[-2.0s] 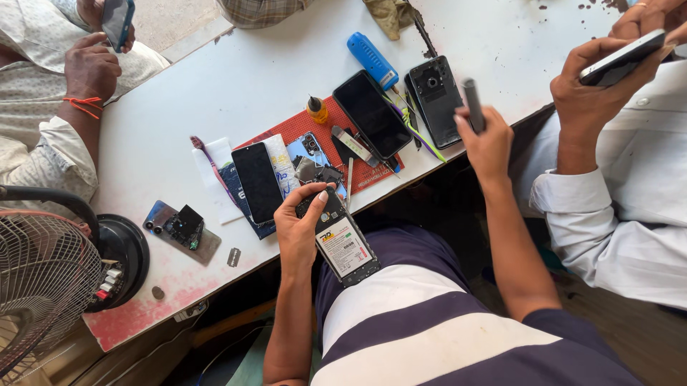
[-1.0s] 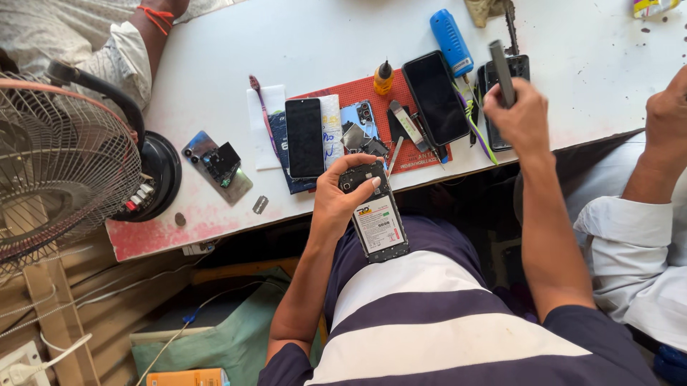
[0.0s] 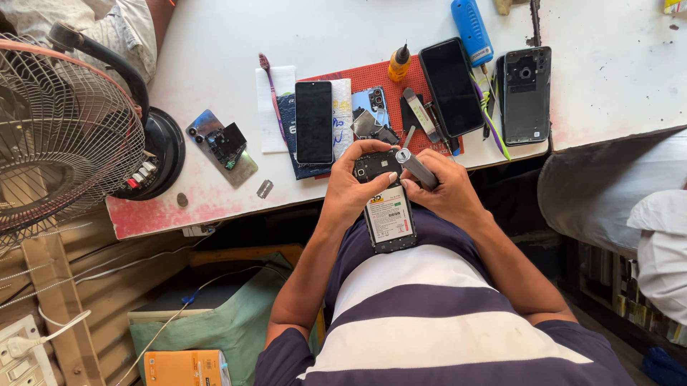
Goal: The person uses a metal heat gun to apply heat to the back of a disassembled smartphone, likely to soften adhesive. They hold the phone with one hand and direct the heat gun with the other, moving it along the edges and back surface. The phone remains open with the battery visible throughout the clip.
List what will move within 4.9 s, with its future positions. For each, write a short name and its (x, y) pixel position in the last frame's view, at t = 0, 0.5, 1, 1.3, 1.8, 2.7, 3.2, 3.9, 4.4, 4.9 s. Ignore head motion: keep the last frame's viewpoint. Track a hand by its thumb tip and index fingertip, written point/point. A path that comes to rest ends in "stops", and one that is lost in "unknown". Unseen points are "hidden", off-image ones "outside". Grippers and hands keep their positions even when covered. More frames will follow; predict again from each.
gray metal pen-shaped tool: (416, 169) (435, 173) (425, 183) (435, 180) (433, 173) (481, 144) (485, 146) (490, 175) (479, 185) (471, 191)
right hand: (404, 184)/(409, 176) (405, 185)/(407, 176) (402, 187)/(402, 175) (405, 185)/(404, 175) (405, 182)/(408, 175) (470, 155)/(479, 127) (465, 172)/(495, 127) (442, 180)/(472, 156) (433, 187)/(463, 164) (428, 190)/(453, 167)

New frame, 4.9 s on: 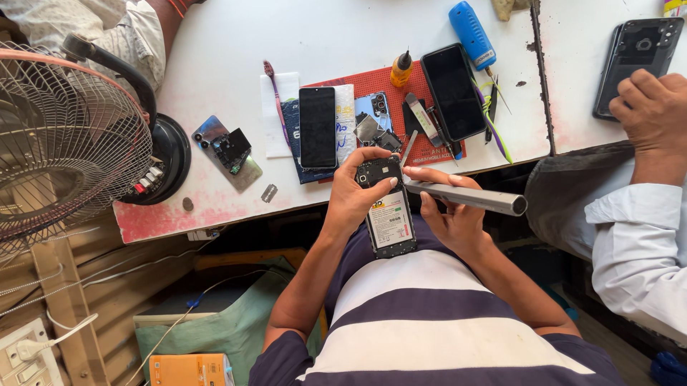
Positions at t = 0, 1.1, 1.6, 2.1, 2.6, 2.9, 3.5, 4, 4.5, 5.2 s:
opened black smartphone with exposed battery: (386, 208) (385, 207) (386, 208) (385, 208) (389, 207) (387, 206) (391, 208) (387, 214) (360, 219) (334, 228)
gray metal pen-shaped tool: (467, 196) (479, 189) (636, 105) (524, 65) (508, 61) (514, 54) (429, 147) (381, 166) (365, 161) (332, 173)
left hand: (395, 182)/(389, 157) (394, 180)/(388, 155) (384, 169)/(387, 157) (384, 168)/(386, 153) (390, 170)/(387, 153) (384, 168)/(388, 153) (391, 169)/(394, 155) (383, 174)/(387, 160) (346, 182)/(346, 169) (314, 196)/(312, 182)
right hand: (424, 195)/(448, 172) (436, 193)/(462, 171) (581, 120)/(589, 117) (515, 83)/(524, 81) (511, 78)/(522, 74) (513, 78)/(524, 77) (428, 166)/(433, 159) (390, 176)/(388, 161) (364, 179)/(361, 171) (334, 195)/(324, 183)

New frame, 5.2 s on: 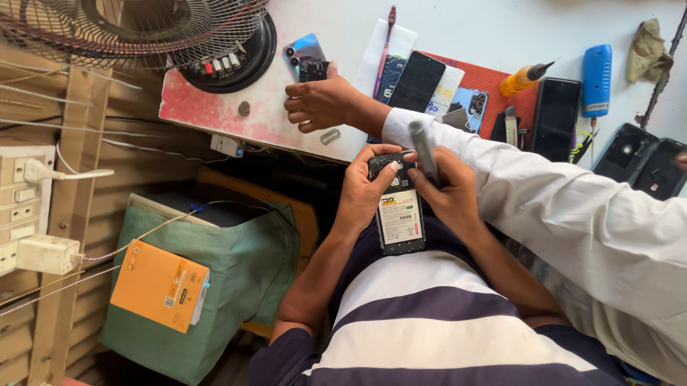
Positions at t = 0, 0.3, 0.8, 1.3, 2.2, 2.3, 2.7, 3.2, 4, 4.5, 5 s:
opened black smartphone with exposed battery: (397, 205) (394, 204) (398, 205) (403, 206) (408, 206) (408, 206) (412, 207) (417, 209) (430, 211) (437, 210) (437, 213)
gray metal pen-shaped tool: (424, 152) (508, 126) (514, 135) (505, 163) (489, 188) (488, 188) (491, 190) (547, 189) (645, 148) (639, 144) (519, 168)
left hand: (396, 165)/(398, 151) (392, 166)/(395, 152) (400, 166)/(399, 152) (409, 168)/(408, 153) (414, 167)/(416, 153) (415, 167)/(416, 153) (418, 169)/(421, 154) (424, 173)/(427, 157) (425, 163)/(441, 159) (424, 156)/(453, 155) (430, 154)/(460, 161)
right hand: (414, 174)/(412, 158) (476, 161)/(478, 125) (474, 153)/(506, 118) (448, 167)/(484, 140) (438, 180)/(465, 163) (437, 180)/(464, 162) (440, 181)/(467, 164) (478, 187)/(519, 159) (625, 165)/(636, 168) (593, 158)/(596, 160) (488, 174)/(488, 169)

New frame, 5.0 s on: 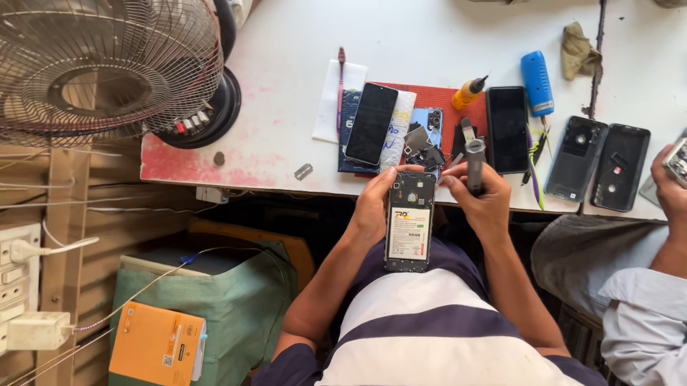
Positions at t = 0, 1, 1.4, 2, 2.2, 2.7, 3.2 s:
opened black smartphone with exposed battery: (410, 222) (422, 212) (422, 228) stops
gray metal pen-shaped tool: (474, 166) (455, 159) (534, 158) (527, 165) (476, 175) (454, 170) (529, 144)
left hand: (392, 167)/(421, 169) (405, 151)/(435, 155) (400, 166)/(432, 167) (410, 174)/(438, 172) (414, 176)/(443, 175) (416, 177)/(442, 178) (411, 176)/(437, 174)
right hand: (448, 177)/(448, 173) (445, 170)/(431, 172) (490, 164)/(488, 156) (469, 182)/(471, 174) (449, 193)/(449, 179) (438, 192)/(437, 177) (487, 164)/(490, 147)

